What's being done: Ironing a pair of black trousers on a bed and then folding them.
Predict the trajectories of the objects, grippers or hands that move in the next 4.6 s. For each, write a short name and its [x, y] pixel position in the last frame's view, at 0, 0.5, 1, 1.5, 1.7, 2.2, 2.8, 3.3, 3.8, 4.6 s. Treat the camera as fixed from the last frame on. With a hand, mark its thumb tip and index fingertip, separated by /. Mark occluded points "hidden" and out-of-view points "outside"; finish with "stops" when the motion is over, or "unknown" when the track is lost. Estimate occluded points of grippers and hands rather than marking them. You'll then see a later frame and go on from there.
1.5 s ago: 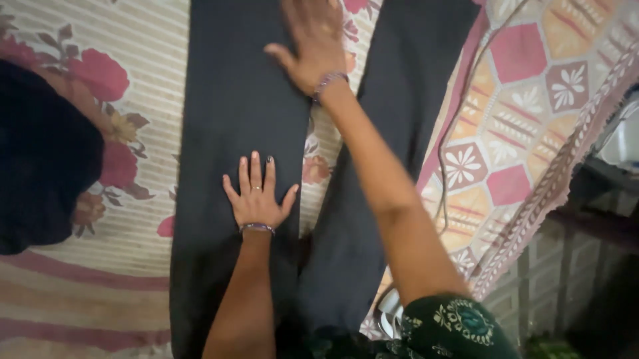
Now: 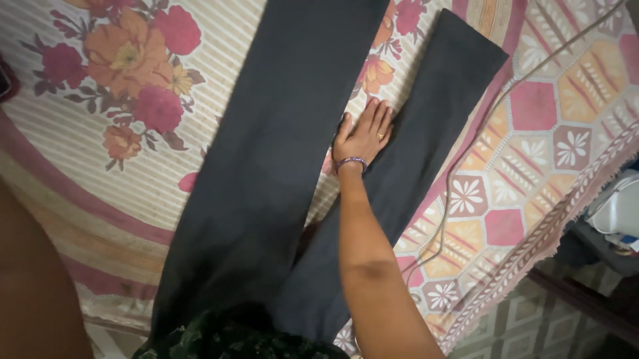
white electric iron with black handle: [373, 330] [373, 330] [373, 330] [373, 330] [373, 330] [373, 330] [377, 322] [381, 348] [357, 273] [343, 277]
left hand: [89, 56]/outside [265, 157]/[234, 128] [267, 153]/[232, 126] [254, 149]/[213, 122] [208, 161]/[186, 143] [162, 285]/[148, 285] [236, 289]/[229, 276] [284, 326]/[284, 313] [218, 328]/[217, 314] outside
right hand: [348, 114]/[377, 99] [353, 118]/[380, 103] [308, 40]/[332, 13] unknown

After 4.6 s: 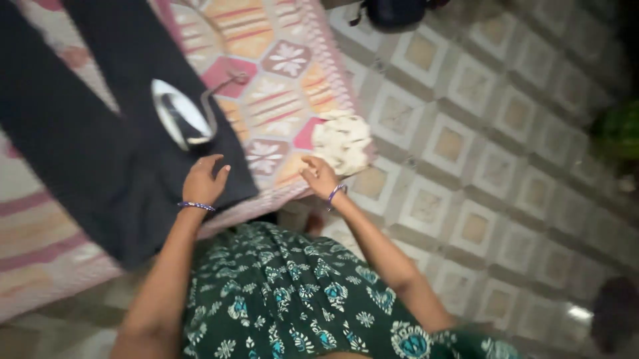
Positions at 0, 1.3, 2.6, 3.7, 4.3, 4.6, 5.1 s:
left hand: [226, 166]/[219, 155] [409, 67]/[398, 53] outside outside [239, 4]/[233, 27] [275, 58]/[269, 75] [318, 97]/[313, 109]
right hand: [300, 170]/[303, 157] [461, 66]/[459, 56] outside outside outside [205, 85]/[205, 90] [168, 103]/[174, 105]

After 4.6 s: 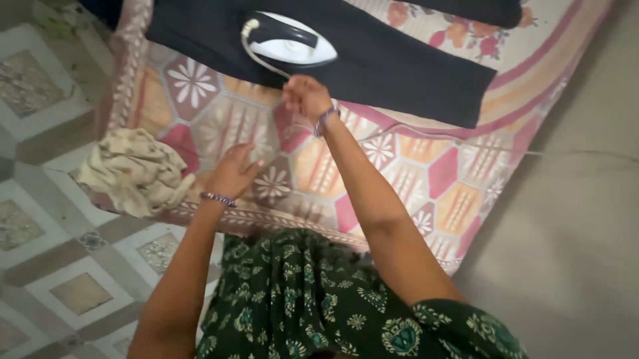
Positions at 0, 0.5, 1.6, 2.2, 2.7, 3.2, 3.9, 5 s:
white electric iron with black handle: [290, 41] [298, 44] [466, 149] [473, 91] [469, 96] [475, 88] [442, 105] [443, 68]
left hand: [262, 164]/[254, 147] [196, 179]/[190, 165] [390, 145]/[387, 130] [382, 105]/[357, 76] [386, 108]/[356, 75] [384, 108]/[354, 77] [386, 109]/[358, 77] [362, 95]/[334, 65]
right hand: [291, 82]/[290, 80] [307, 40]/[303, 45] [462, 155]/[458, 156] [465, 96]/[461, 104] [466, 97]/[465, 105] [473, 90]/[472, 98] [435, 112]/[434, 120] [439, 70]/[439, 79]

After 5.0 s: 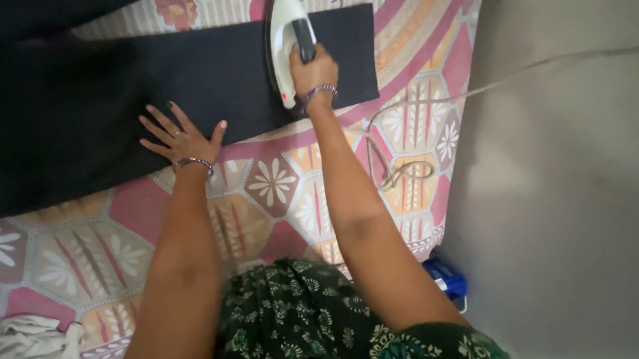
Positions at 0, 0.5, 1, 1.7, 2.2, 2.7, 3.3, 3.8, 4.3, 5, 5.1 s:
white electric iron with black handle: [292, 48] [275, 116] [260, 43] [244, 126] [226, 37] [206, 134] [177, 86] [146, 93] [132, 141] [71, 59] [80, 85]
left hand: [224, 123]/[167, 105] [226, 124]/[169, 103] [227, 125]/[171, 106] [186, 141]/[126, 122] [184, 144]/[127, 123] [76, 106]/[47, 87] outside outside [32, 201]/outside [59, 207]/outside [58, 207]/outside
right hand: [293, 48]/[305, 55] [277, 121]/[288, 122] [262, 49]/[275, 54] [244, 137]/[256, 137] [223, 38]/[242, 42] [207, 141]/[223, 144] [173, 91]/[196, 97] [141, 100]/[168, 101] [128, 144]/[155, 144] [64, 62]/[98, 66] [75, 91]/[107, 92]

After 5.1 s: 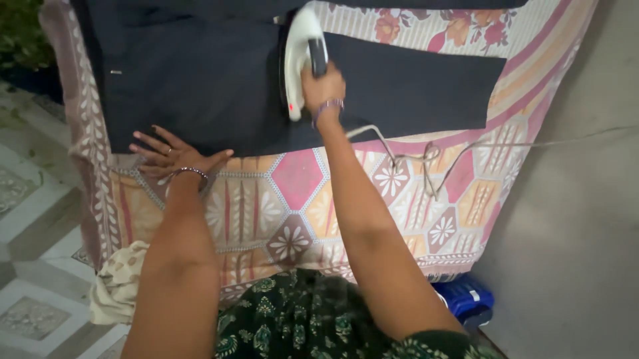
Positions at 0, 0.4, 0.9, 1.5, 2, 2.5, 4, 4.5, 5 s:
white electric iron with black handle: [306, 61] [281, 106] [270, 127] [179, 116] [241, 137] [183, 78] [227, 67] [267, 96] [272, 99]
left hand: [231, 153]/[150, 128] [231, 154]/[151, 129] [231, 158]/[155, 128] [135, 131]/[117, 132] [174, 136]/[121, 119] [191, 142]/[122, 125] [188, 140]/[116, 123] [191, 141]/[118, 124] [193, 142]/[119, 125]
right hand: [306, 65]/[316, 71] [283, 118]/[293, 119] [276, 139]/[287, 131] [194, 127]/[204, 116] [249, 148]/[259, 140] [193, 89]/[206, 79] [234, 79]/[250, 77] [271, 107]/[287, 105] [275, 108]/[289, 108]

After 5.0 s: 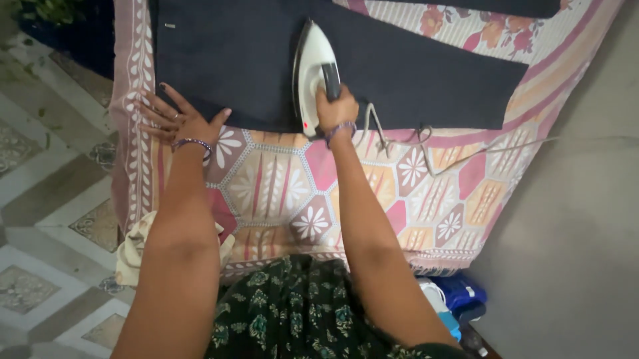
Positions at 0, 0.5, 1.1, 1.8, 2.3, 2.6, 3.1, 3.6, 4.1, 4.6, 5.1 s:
white electric iron with black handle: [316, 77] [325, 54] [269, 96] [314, 127] [315, 43] [330, 100] [350, 48] [361, 119] [380, 51] [399, 105] [423, 88]
left hand: [230, 113]/[158, 87] [228, 116]/[158, 91] [220, 122]/[158, 87] [276, 88]/[262, 62] [277, 85]/[261, 58] [278, 86]/[262, 60] [281, 86]/[265, 60] [296, 82]/[281, 55] [336, 79]/[330, 56] stops
right hand: [320, 86]/[330, 89] [328, 62]/[337, 70] [279, 110]/[288, 98] [316, 140]/[326, 140] [319, 46]/[326, 52] [331, 114]/[338, 118] [353, 54]/[359, 62] [362, 130]/[365, 135] [387, 50]/[394, 52] [400, 119]/[404, 121] [425, 96]/[427, 100]

